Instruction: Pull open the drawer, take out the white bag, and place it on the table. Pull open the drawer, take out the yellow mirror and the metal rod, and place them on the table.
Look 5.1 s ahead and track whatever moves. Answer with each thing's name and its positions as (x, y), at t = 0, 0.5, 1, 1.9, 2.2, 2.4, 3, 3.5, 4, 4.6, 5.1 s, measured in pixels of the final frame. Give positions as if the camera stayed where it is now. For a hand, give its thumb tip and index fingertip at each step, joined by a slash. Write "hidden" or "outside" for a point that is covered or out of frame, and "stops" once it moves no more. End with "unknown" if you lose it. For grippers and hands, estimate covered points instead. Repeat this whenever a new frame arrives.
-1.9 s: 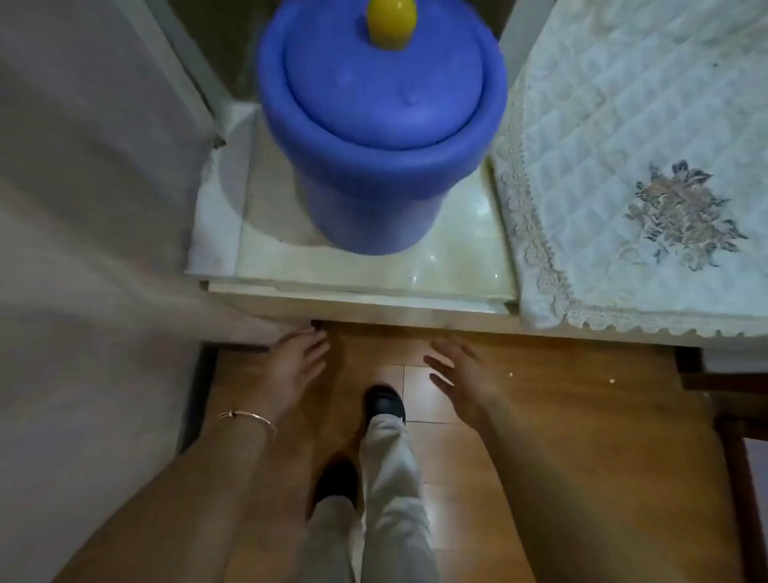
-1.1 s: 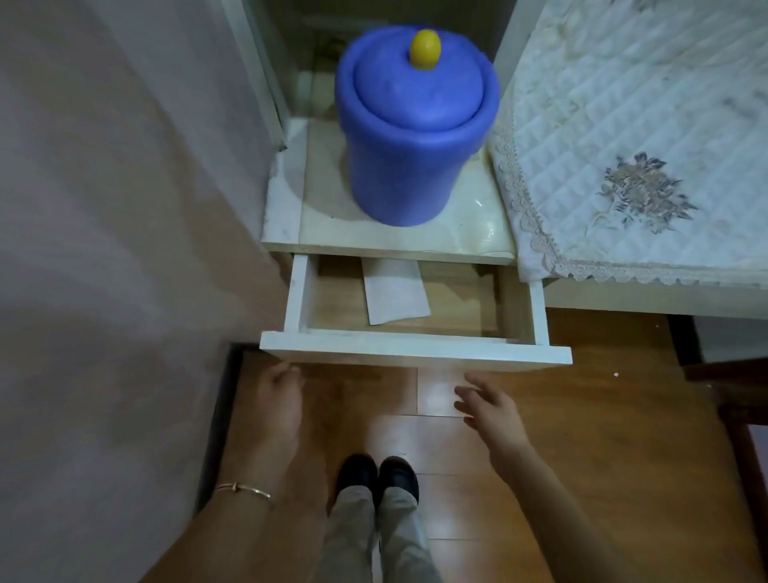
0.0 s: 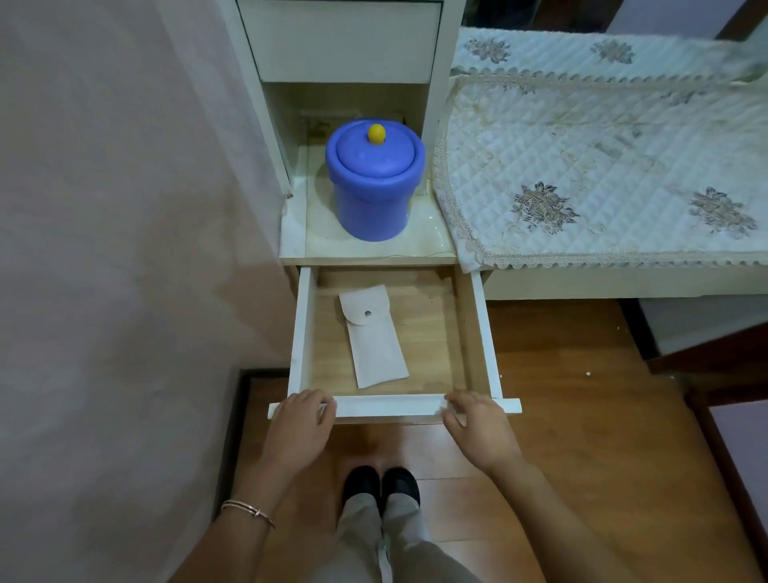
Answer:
small white wooden drawer: (394, 408) (375, 403) (396, 391) (396, 391) (396, 391) (396, 391) (396, 391) (395, 402) (390, 378) (385, 296) (384, 290)
white snap pouch: (373, 337) (373, 337) (370, 330) (452, 278) (485, 185) (478, 184) (485, 173) stops
left hand: (331, 399)/(334, 403) (315, 377)/(323, 369) (312, 352)/(296, 328) (322, 353)/(294, 337) (314, 339)/(289, 325) (312, 338)/(298, 327) (316, 339)/(298, 326) (325, 384)/(311, 358) (315, 383)/(314, 367) (331, 288)/(330, 295) (339, 309)/(335, 292)
right hand: (445, 405)/(445, 394) (436, 379)/(444, 390) (371, 347)/(398, 332) (463, 282)/(465, 282) (493, 188)/(494, 194) (486, 183)/(509, 174) (463, 197)/(480, 178) (439, 400)/(446, 405) (434, 378)/(447, 377) (427, 310)/(434, 301) (447, 304)/(446, 289)

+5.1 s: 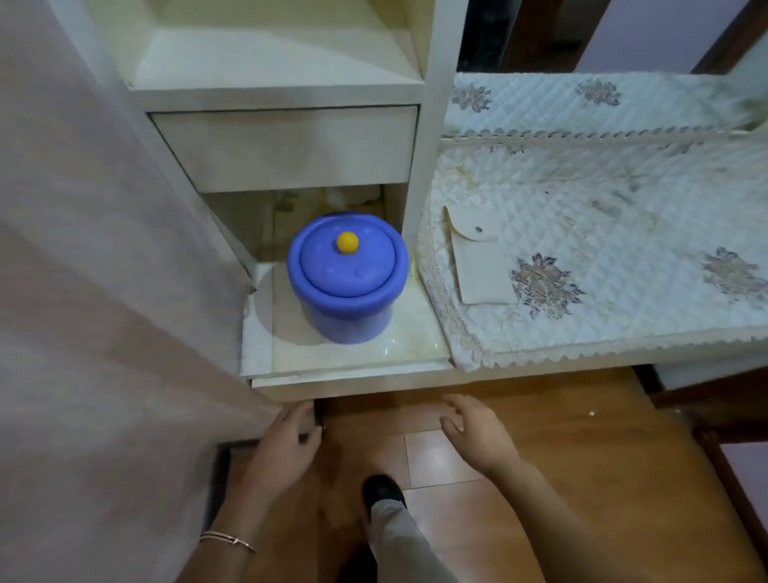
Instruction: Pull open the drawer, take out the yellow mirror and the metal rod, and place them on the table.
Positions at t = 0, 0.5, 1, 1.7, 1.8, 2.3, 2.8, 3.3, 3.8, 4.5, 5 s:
wide white drawer: (618, 361) (618, 361) (618, 361) (618, 361) (618, 361) (618, 361) (611, 363) (605, 365) (654, 469) (748, 561) (748, 561)

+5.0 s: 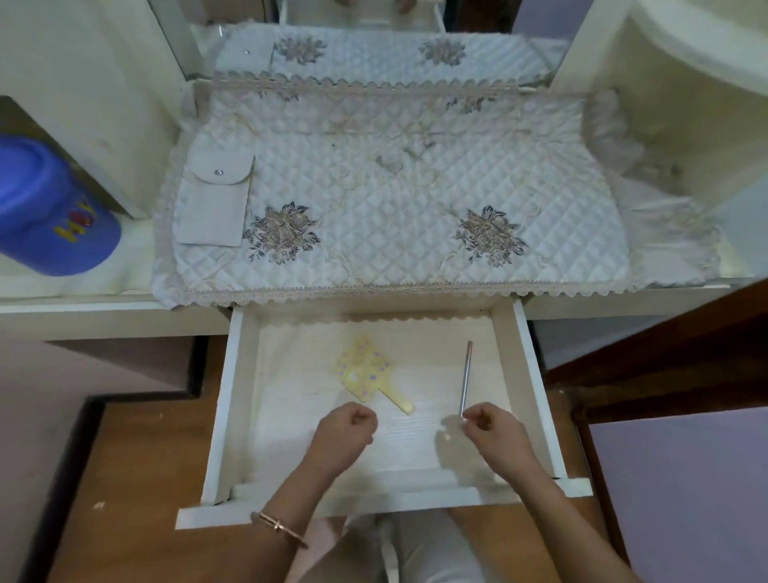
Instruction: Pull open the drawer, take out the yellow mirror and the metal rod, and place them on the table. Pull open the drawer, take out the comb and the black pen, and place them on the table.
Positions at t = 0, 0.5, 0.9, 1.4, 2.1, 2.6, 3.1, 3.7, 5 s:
wide white drawer: (384, 501) (384, 501) (384, 501) (384, 501) (384, 501) (384, 501) (387, 499) (381, 370) (361, 319)
yellow hand mirror: (368, 373) (368, 365) (361, 367) (387, 370) (304, 189) stops
thin metal rod: (466, 380) (468, 375) (461, 380) (435, 380) (373, 198) (369, 205) stops
left hand: (375, 421)/(379, 422) (406, 386)/(376, 391) (386, 402)/(369, 407) (380, 413)/(380, 409) (301, 208)/(292, 214) (322, 303)/(328, 299) (303, 532)/(314, 511) (306, 373)/(302, 373) (369, 404)/(376, 406)
right hand: (465, 422)/(459, 414) (470, 380)/(472, 379) (462, 393)/(464, 387) (436, 395)/(432, 386) (373, 199)/(374, 189) (401, 277)/(397, 265) (449, 508)/(454, 500) (432, 375)/(441, 368) (523, 457)/(519, 465)

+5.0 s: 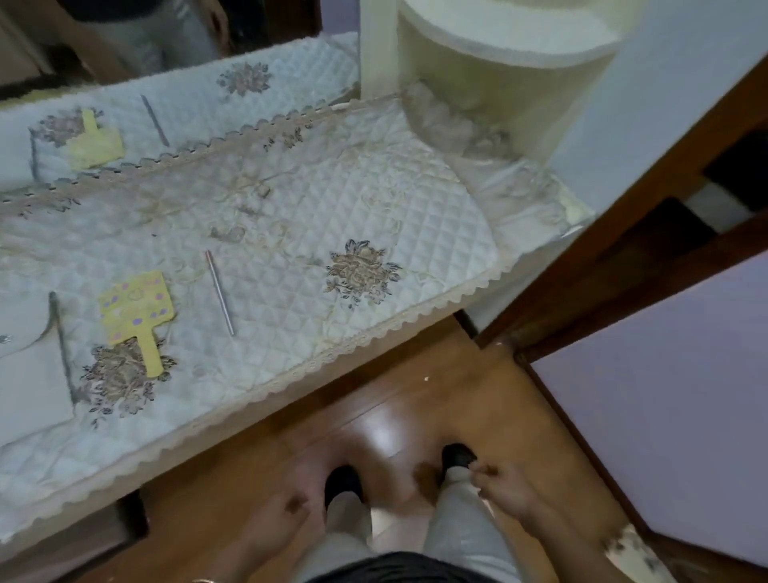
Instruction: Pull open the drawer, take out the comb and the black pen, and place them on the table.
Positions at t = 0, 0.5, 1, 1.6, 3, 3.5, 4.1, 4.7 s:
small white wooden drawer: (522, 274) (522, 274) (522, 274) (522, 274) (560, 358) (575, 351) (590, 375) (580, 394)
black pen: hidden hidden hidden hidden (500, 297) (500, 297) (500, 297) (508, 313)

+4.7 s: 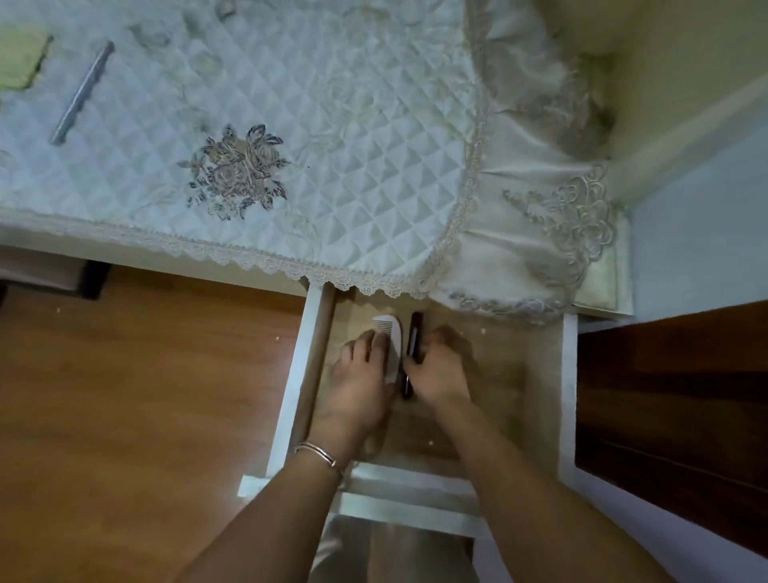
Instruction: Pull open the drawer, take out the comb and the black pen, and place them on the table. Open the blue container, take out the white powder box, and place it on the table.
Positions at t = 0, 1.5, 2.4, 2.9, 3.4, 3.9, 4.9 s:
small white wooden drawer: (402, 505) (402, 505) (419, 500) (420, 493) (436, 368) (445, 297) (346, 378)
white comb: (389, 346) (290, 161) stops
black pen: (413, 351) (372, 164) stops
left hand: (393, 374)/(379, 329) (266, 136)/(265, 125) (314, 496)/(323, 475) (279, 548)/(300, 527) (319, 387)/(341, 309) (327, 299)/(351, 250) outside
right hand: (409, 350)/(417, 338) (368, 154)/(381, 141) (481, 535)/(491, 508) (472, 548)/(494, 528) (474, 420)/(529, 332) (489, 333)/(523, 282) outside

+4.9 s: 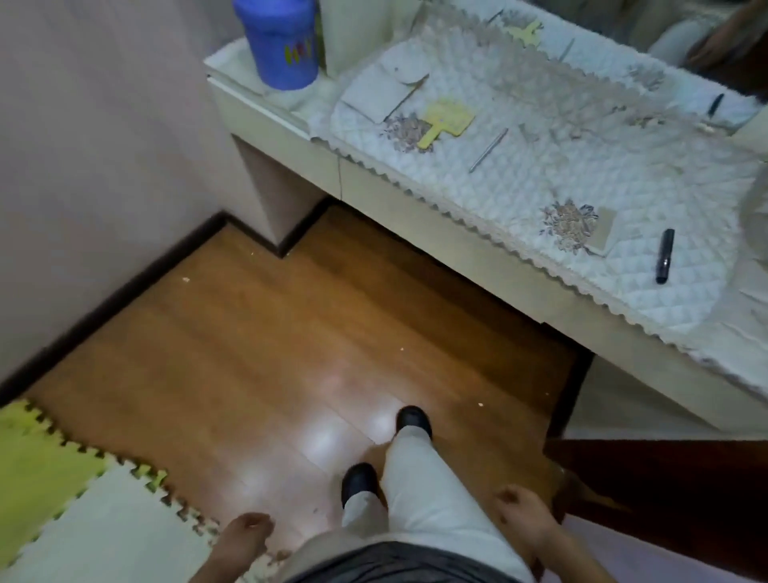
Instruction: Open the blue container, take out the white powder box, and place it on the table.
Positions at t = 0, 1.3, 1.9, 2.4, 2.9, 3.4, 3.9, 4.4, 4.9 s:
blue lid with yellow knob: (271, 4) (271, 4) (271, 4) (271, 4) outside outside outside outside outside
round white powder box: hidden hidden hidden hidden hidden outside (291, 20) outside outside

